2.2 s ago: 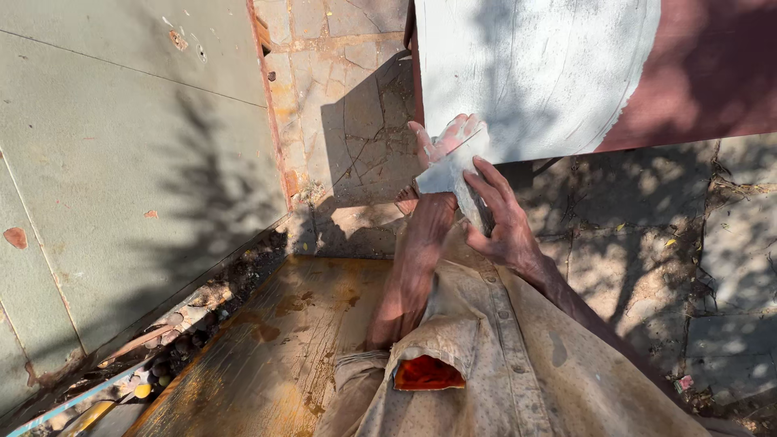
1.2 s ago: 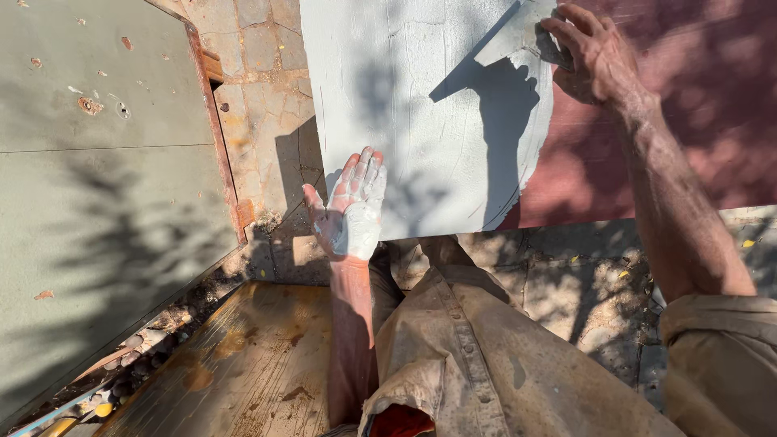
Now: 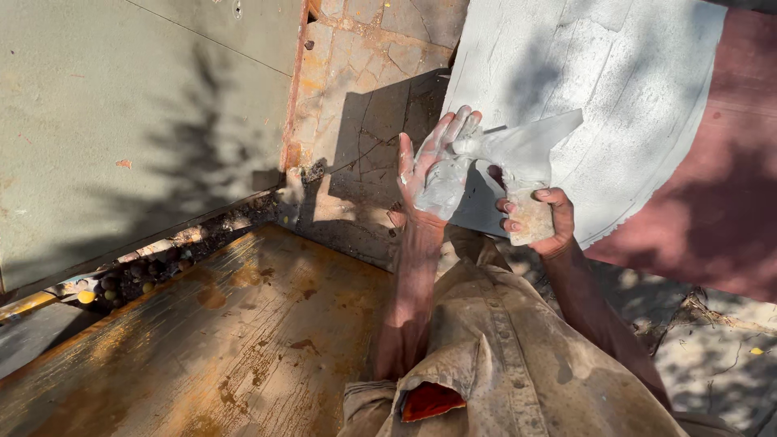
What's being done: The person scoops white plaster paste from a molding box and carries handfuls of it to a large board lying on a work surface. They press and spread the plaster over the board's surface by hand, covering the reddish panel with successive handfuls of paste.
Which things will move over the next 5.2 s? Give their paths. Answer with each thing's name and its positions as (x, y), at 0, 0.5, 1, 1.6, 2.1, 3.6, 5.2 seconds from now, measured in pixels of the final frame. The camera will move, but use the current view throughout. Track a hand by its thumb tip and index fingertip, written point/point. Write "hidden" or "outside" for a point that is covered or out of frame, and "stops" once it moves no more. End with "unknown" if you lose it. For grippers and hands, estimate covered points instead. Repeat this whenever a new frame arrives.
wide plaster-coated putty scraper: (524, 164) (530, 118) (535, 71) (473, 232) (503, 216) (507, 50) hidden
left hand: (392, 136)/(445, 117) (338, 205)/(380, 180) (337, 244)/(375, 219) (360, 221)/(402, 204) (341, 185)/(387, 159) (352, 234)/(383, 223) (344, 243)/(377, 233)

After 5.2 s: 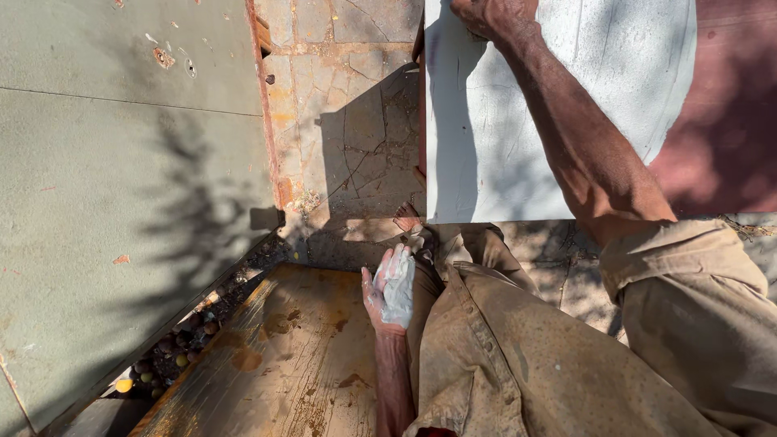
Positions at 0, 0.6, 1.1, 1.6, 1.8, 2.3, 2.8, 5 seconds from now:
wide plaster-coated putty scraper: hidden hidden hidden (481, 264) (555, 267) (588, 223) (744, 187) hidden
left hand: (361, 268)/(390, 247) (356, 265)/(384, 243) (359, 260)/(388, 240) (447, 231)/(471, 232) (457, 220)/(497, 219) (479, 183)/(521, 133) (574, 155)/(644, 120) (521, 244)/(538, 229)

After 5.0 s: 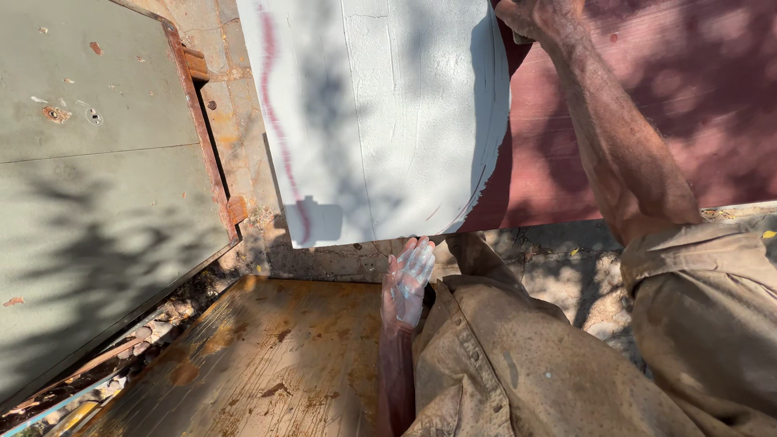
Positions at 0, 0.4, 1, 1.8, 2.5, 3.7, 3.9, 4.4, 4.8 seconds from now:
wide plaster-coated putty scraper: hidden hidden (482, 221) (437, 258) (377, 28) (384, 50) (400, 122) (460, 272) (442, 251)
left hand: (388, 258)/(414, 240) (390, 255)/(415, 233) (360, 264)/(388, 246) (325, 231)/(378, 188) (331, 293)/(359, 268) (330, 295)/(357, 269) (337, 284)/(366, 261) (416, 235)/(449, 233) (375, 205)/(427, 166)

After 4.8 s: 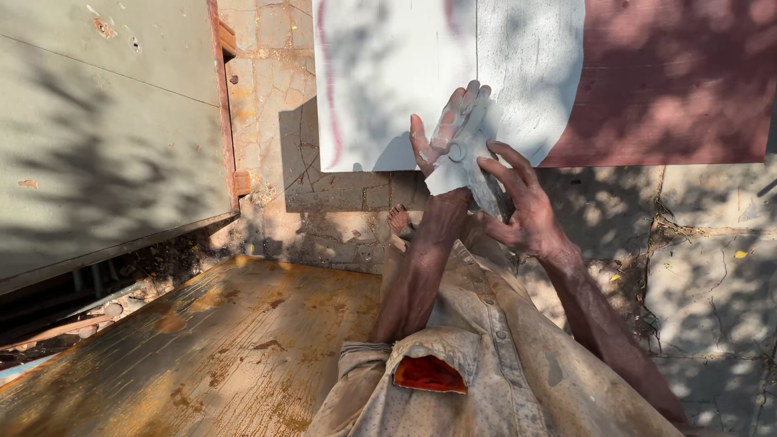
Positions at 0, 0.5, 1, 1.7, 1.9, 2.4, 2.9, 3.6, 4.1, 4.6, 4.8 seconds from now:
wide plaster-coated putty scraper: (471, 164) (567, 108) (613, 129) (579, 147) (569, 146) (612, 126) (568, 132) (629, 41) (599, 27) (576, 16) (577, 29)
left hand: (411, 119)/(460, 93) (437, 56)/(481, 37) (521, 19)/(586, 40) (614, 21)/(620, 16) outside (504, 29)/(542, 45) (486, 65)/(528, 51) (470, 45)/(499, 52) (462, 170)/(488, 167) (461, 167)/(487, 163) (459, 162)/(486, 159)
right hand: (491, 220)/(488, 166) (583, 153)/(574, 106) (646, 126)/(603, 124) (623, 126)/(565, 150) (609, 147)/(567, 164) (664, 145)/(594, 134) (568, 178)/(578, 122) (638, 58)/(619, 34) unknown

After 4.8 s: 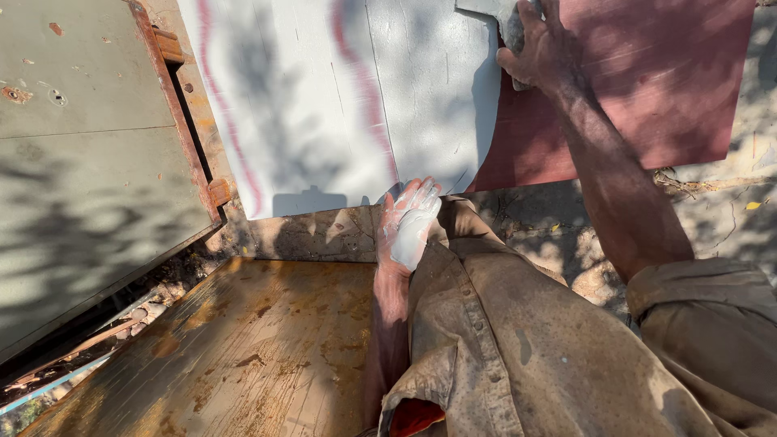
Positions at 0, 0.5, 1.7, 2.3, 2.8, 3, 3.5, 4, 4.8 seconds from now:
wide plaster-coated putty scraper: (507, 17) (476, 179) (475, 229) (487, 75) (388, 1) (389, 1) (400, 9) (449, 198) (428, 240)
left hand: (382, 197)/(419, 182) (349, 231)/(384, 216) (312, 213)/(353, 181) (316, 224)/(357, 198) (333, 274)/(361, 246) (334, 269)/(362, 242) (331, 270)/(359, 242) (409, 220)/(437, 207) (327, 211)/(375, 158)
right hand: (497, 55)/(519, 5) (452, 210)/(483, 179) (475, 274)/(469, 230) (486, 91)/(492, 54) outside outside (387, 17)/outside (448, 225)/(458, 188) (447, 281)/(430, 237)

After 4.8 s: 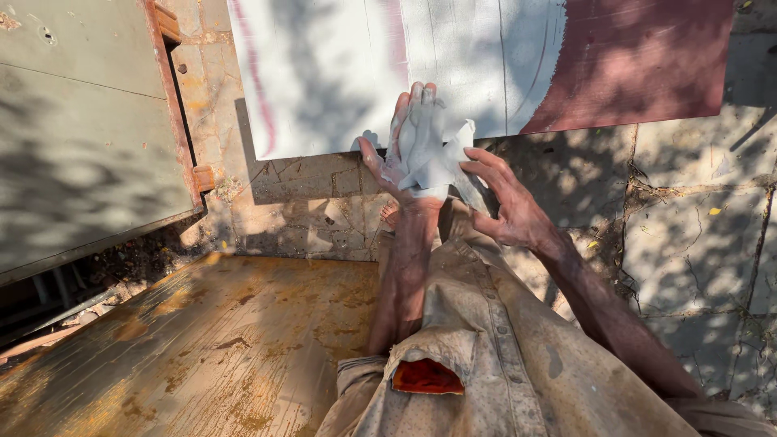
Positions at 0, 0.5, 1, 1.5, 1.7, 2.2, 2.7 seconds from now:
wide plaster-coated putty scraper: (456, 170) (534, 142) (452, 41) (463, 131) (467, 162) (541, 181) (504, 147)
left hand: (356, 133)/(405, 87) (380, 130)/(433, 100) (344, 197)/(383, 174) (335, 221)/(371, 194) (332, 218)/(368, 193) (396, 164)/(453, 150) (343, 122)/(393, 75)
right hand: (473, 216)/(460, 164) (558, 164)/(530, 150) (451, 54)/(453, 14) unknown

